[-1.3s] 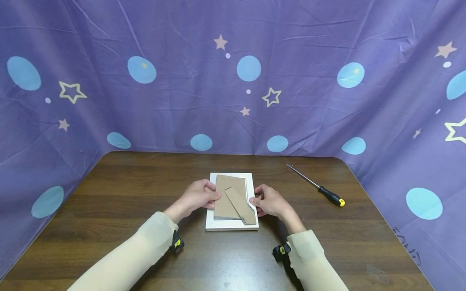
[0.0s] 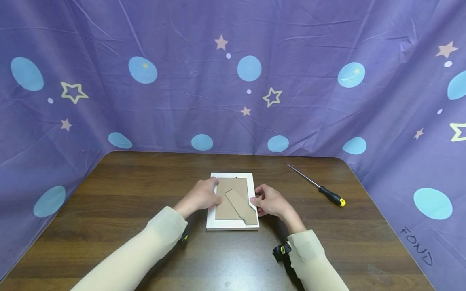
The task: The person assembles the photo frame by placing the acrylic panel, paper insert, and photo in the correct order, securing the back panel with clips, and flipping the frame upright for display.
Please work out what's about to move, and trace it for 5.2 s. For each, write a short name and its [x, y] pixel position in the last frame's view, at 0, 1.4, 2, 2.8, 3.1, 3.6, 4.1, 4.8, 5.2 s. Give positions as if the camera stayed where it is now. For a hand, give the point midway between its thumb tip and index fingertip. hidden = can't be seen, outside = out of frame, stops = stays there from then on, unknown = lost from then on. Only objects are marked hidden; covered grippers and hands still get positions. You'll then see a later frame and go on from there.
left hand: [213, 191] [206, 191] [205, 191] [205, 194] stops
right hand: [247, 197] [247, 197] [247, 197] [247, 197] [247, 197] [270, 179] [311, 180] [317, 190] [318, 186]

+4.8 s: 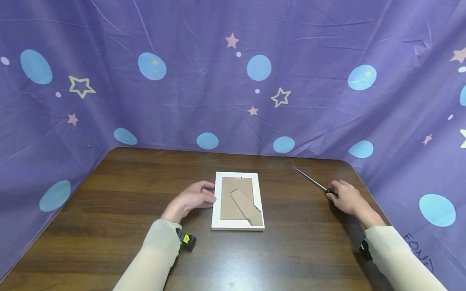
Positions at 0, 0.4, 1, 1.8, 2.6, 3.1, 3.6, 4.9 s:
black and yellow screwdriver: [325, 189] [326, 184] [302, 179] [280, 185] [278, 185] [278, 184] [278, 184] [273, 184]
right hand: [322, 192] [324, 188] [299, 180] [278, 186] [276, 186] [275, 185] [275, 184] [269, 185]

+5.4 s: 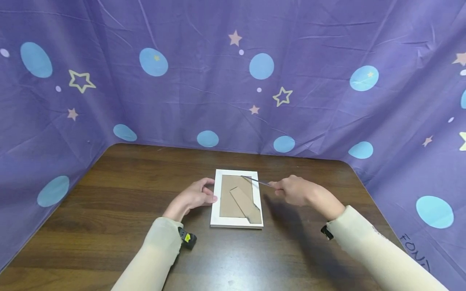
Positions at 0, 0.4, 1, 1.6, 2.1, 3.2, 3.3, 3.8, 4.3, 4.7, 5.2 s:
black and yellow screwdriver: [270, 186] [267, 187] [266, 190] [264, 192] [263, 194] [268, 191] [269, 188] [272, 189] [265, 198] [258, 201] [258, 201]
right hand: [267, 188] [265, 191] [265, 196] [267, 197] [265, 197] [267, 196] [268, 194] [269, 193] [263, 202] [260, 205] [258, 206]

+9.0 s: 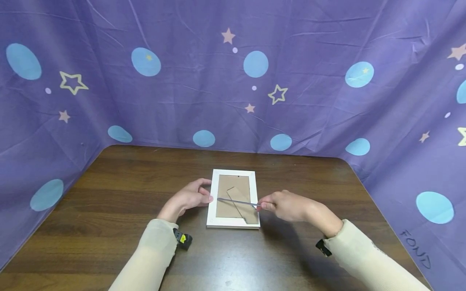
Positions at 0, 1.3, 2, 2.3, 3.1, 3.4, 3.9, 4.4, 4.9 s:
black and yellow screwdriver: [256, 205] [257, 209] [257, 208] [257, 208] [271, 206] [281, 210] [282, 217] stops
right hand: [253, 208] [255, 213] [255, 212] [255, 212] [268, 209] [281, 215] [286, 220] stops

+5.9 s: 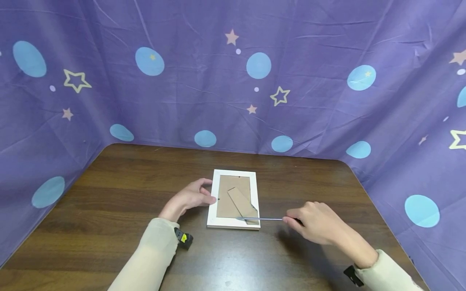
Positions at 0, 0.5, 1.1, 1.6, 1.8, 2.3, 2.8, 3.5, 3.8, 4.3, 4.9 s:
black and yellow screwdriver: [282, 219] [282, 220] [280, 220] [278, 220] [278, 220] [277, 218] [276, 218] [273, 216] [272, 216] [274, 218] [285, 202]
right hand: [286, 223] [286, 224] [284, 224] [283, 224] [282, 225] [276, 221] [276, 220] [281, 222] [281, 221] [282, 225] [287, 208]

